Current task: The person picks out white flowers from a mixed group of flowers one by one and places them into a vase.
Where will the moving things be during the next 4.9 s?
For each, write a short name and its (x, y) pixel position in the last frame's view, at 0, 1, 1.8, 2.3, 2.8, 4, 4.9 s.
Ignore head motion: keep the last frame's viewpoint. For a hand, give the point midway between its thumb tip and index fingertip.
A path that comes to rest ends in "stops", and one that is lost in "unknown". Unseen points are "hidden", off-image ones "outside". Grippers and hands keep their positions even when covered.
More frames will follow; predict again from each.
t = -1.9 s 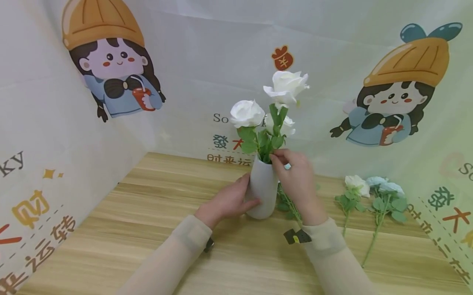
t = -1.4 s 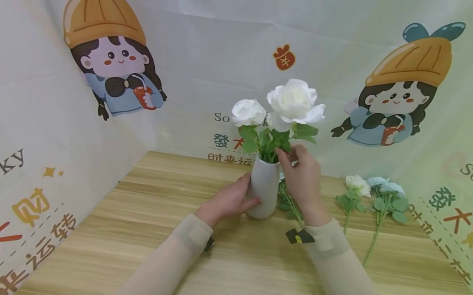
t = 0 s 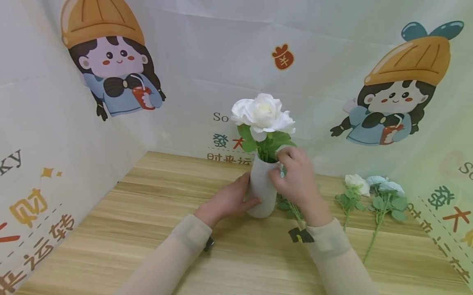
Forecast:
creamy white rose: (353, 193) (353, 193) (353, 193) (352, 192) hidden (358, 159) (357, 141)
right hand: (268, 163) (291, 165) (337, 192) (337, 204) unknown

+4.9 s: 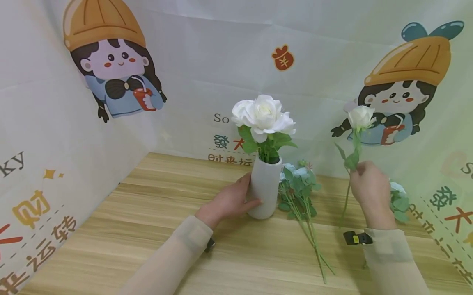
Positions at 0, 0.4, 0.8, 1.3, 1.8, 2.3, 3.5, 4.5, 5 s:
creamy white rose: (357, 141) (353, 136) (348, 129) (336, 117) (325, 110) (342, 99) (355, 106) (300, 122) (297, 129)
right hand: (340, 167) (340, 162) (339, 156) (329, 147) (316, 143) (314, 140) (303, 135) (275, 154) (282, 150)

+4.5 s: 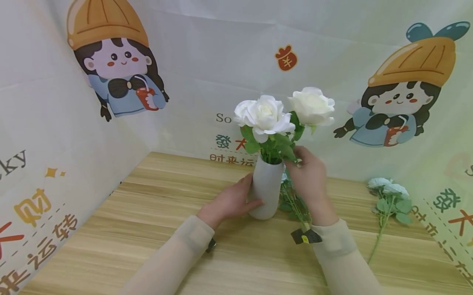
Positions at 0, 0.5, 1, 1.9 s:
creamy white rose: (303, 123) (300, 129) (293, 130) (293, 130)

